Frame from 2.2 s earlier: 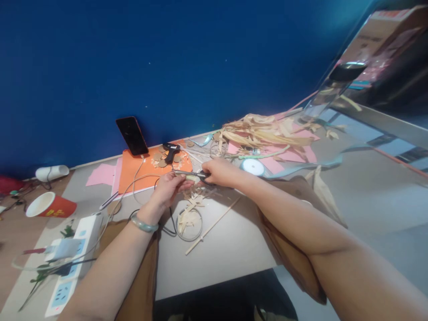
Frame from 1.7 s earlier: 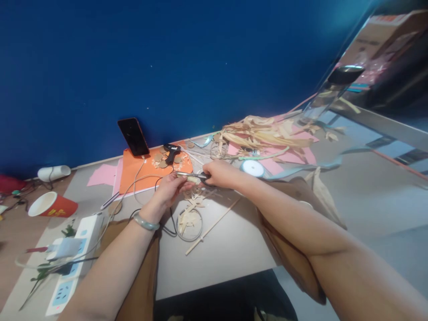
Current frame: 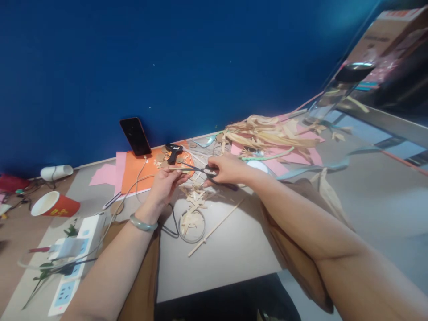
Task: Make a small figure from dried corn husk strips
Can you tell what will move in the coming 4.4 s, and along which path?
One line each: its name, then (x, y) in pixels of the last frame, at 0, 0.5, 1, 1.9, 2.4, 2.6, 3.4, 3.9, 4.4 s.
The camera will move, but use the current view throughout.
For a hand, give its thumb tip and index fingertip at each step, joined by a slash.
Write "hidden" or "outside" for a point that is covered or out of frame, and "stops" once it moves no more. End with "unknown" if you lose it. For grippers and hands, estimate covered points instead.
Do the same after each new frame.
small corn husk piece: (183, 170) (185, 172) (185, 172) (187, 173) (190, 177) (190, 177) (193, 180) stops
left hand: (184, 170)/(181, 169) (185, 171)/(182, 170) (186, 171)/(184, 171) (184, 171)/(181, 172) (186, 174)/(184, 175) (186, 174)/(184, 176) (191, 177)/(189, 178) stops

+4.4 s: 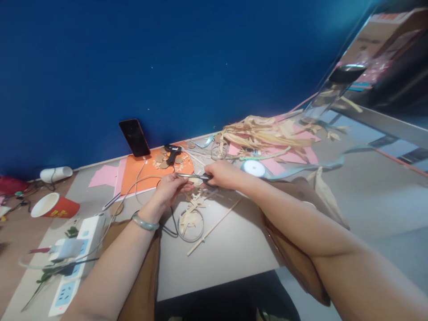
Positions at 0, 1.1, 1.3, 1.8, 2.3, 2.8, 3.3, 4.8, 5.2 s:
small corn husk piece: (193, 180) (188, 177) (184, 170) (185, 172) (185, 173) (185, 173) (185, 173) (190, 178) (193, 180)
left hand: (191, 178)/(188, 179) (187, 175)/(186, 176) (181, 170)/(177, 169) (182, 170)/(178, 169) (182, 171)/(178, 170) (182, 172)/(178, 170) (183, 171)/(178, 170) (186, 176)/(182, 179) (189, 178)/(187, 178)

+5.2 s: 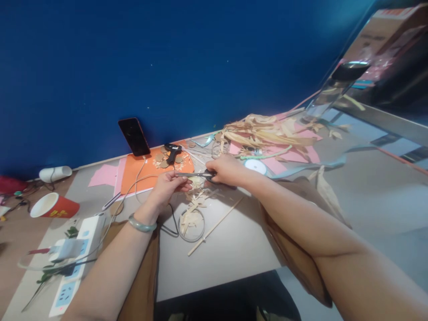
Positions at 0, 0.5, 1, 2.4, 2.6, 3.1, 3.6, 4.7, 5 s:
small corn husk piece: (193, 180) (196, 181) (196, 181) (184, 171) (184, 171) (185, 171) (186, 172) (191, 178) (192, 178)
left hand: (189, 177)/(188, 178) (192, 179)/(190, 179) (192, 178)/(191, 180) (182, 169)/(178, 169) (182, 170)/(178, 170) (182, 170)/(179, 170) (182, 170)/(179, 170) (186, 175)/(182, 178) (188, 176)/(185, 179)

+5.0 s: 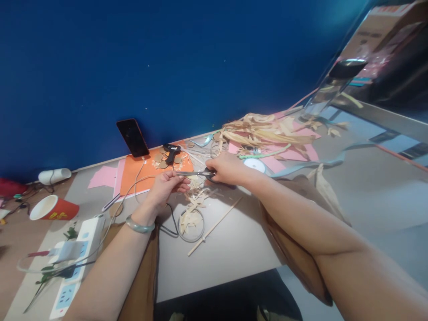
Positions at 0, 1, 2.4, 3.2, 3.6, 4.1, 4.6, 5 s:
small corn husk piece: (191, 178) (194, 180) (184, 171) stops
left hand: (187, 176)/(184, 179) (191, 178)/(190, 180) (181, 170)/(178, 170) stops

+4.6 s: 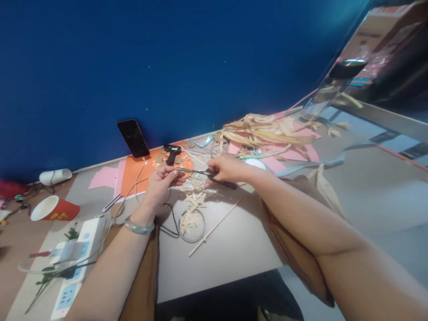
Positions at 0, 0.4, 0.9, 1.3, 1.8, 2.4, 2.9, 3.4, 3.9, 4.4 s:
small corn husk piece: (185, 172) (185, 173) (187, 174) (189, 176) (191, 178) (194, 180) (195, 181) (196, 183) (197, 182) (182, 169)
left hand: (180, 170)/(178, 170) (180, 170)/(178, 171) (182, 171)/(179, 172) (183, 173)/(180, 174) (186, 175)/(181, 176) (189, 178)/(185, 179) (190, 179)/(187, 179) (193, 180)/(188, 181) (194, 180)/(190, 180) (179, 170)/(175, 171)
right hand: (205, 184)/(219, 174) (206, 182)/(217, 174) (207, 180)/(216, 173) (207, 180)/(215, 173) (207, 182)/(213, 174) (207, 181)/(213, 173) (207, 181)/(212, 174) (207, 183)/(210, 175) (208, 183)/(212, 176) (206, 185)/(216, 173)

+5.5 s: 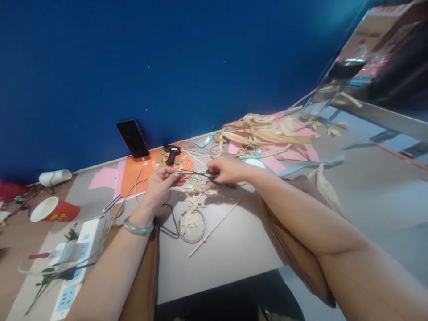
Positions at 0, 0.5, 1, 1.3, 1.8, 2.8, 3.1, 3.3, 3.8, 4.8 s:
small corn husk piece: (184, 172) (184, 173) (184, 172) (185, 172) (185, 173) (188, 175) (190, 177) (191, 178) (193, 179) (195, 181)
left hand: (182, 172)/(177, 171) (182, 172)/(177, 172) (181, 171)/(176, 171) (181, 172)/(176, 171) (180, 172)/(176, 172) (180, 173)/(177, 173) (183, 175)/(180, 176) (184, 176)/(179, 176) (188, 178)/(183, 179) (190, 179)/(187, 180)

